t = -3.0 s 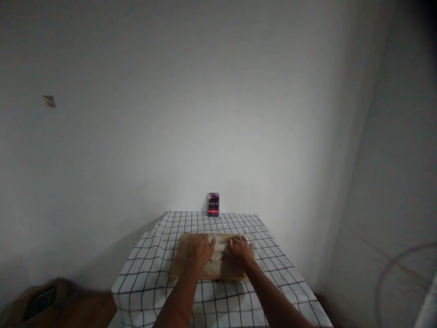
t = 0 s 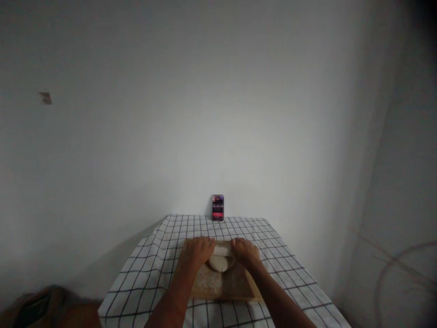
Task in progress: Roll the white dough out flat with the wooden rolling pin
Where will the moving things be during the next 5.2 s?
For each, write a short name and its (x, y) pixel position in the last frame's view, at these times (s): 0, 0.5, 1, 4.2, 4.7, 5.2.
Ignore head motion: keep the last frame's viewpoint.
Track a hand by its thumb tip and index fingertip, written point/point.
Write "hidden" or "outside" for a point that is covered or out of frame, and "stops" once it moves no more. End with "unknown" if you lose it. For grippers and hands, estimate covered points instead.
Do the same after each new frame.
wooden rolling pin: (222, 251) (222, 246) (222, 245) (223, 247) (222, 254) (219, 259)
left hand: (212, 243)/(215, 245) (215, 229)/(211, 235) (214, 227)/(209, 230) (206, 243)/(210, 243) (206, 250)/(212, 246) (202, 256)/(208, 250)
right hand: (235, 242)/(234, 248) (233, 234)/(234, 239) unknown

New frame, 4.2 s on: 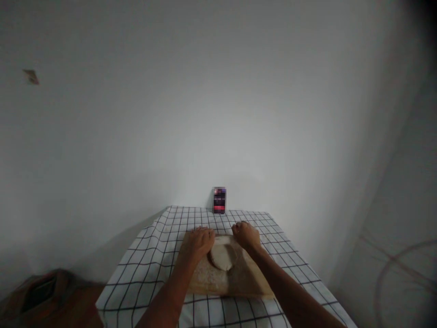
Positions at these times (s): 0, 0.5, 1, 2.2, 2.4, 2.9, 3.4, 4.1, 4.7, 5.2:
wooden rolling pin: (223, 240) (223, 247) (219, 252) (217, 262) (217, 264) (222, 271) (225, 254) (226, 266) (223, 259) (226, 250)
left hand: (207, 235)/(211, 235) (206, 243)/(212, 238) (202, 249)/(209, 242) (201, 263)/(209, 253) (201, 264)/(209, 255) (212, 274)/(213, 271) (212, 240)/(212, 233) (213, 259)/(214, 248) (211, 245)/(214, 243) (214, 234)/(213, 239)
right hand: (236, 224)/(236, 231) (237, 243)/(239, 251) (235, 245)/(239, 254) (235, 257)/(235, 262) (236, 258)/(235, 262) (239, 258)/(236, 255) (238, 241)/(235, 242) (240, 254)/(234, 252) (236, 244)/(230, 245) (235, 234)/(233, 237)

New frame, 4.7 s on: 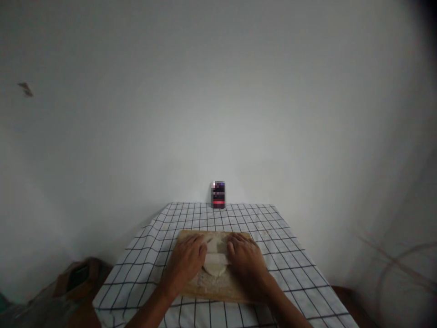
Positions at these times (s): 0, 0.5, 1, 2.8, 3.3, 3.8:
wooden rolling pin: (216, 259) (222, 249) (221, 249) (222, 240) (221, 243) (221, 251)
left hand: (203, 245)/(208, 242) (209, 232)/(209, 237) (208, 234)/(208, 235) (210, 224)/(210, 226) (209, 232)/(211, 232) (209, 241)/(210, 241)
right hand: (230, 243)/(226, 243) (232, 231)/(232, 234) unknown

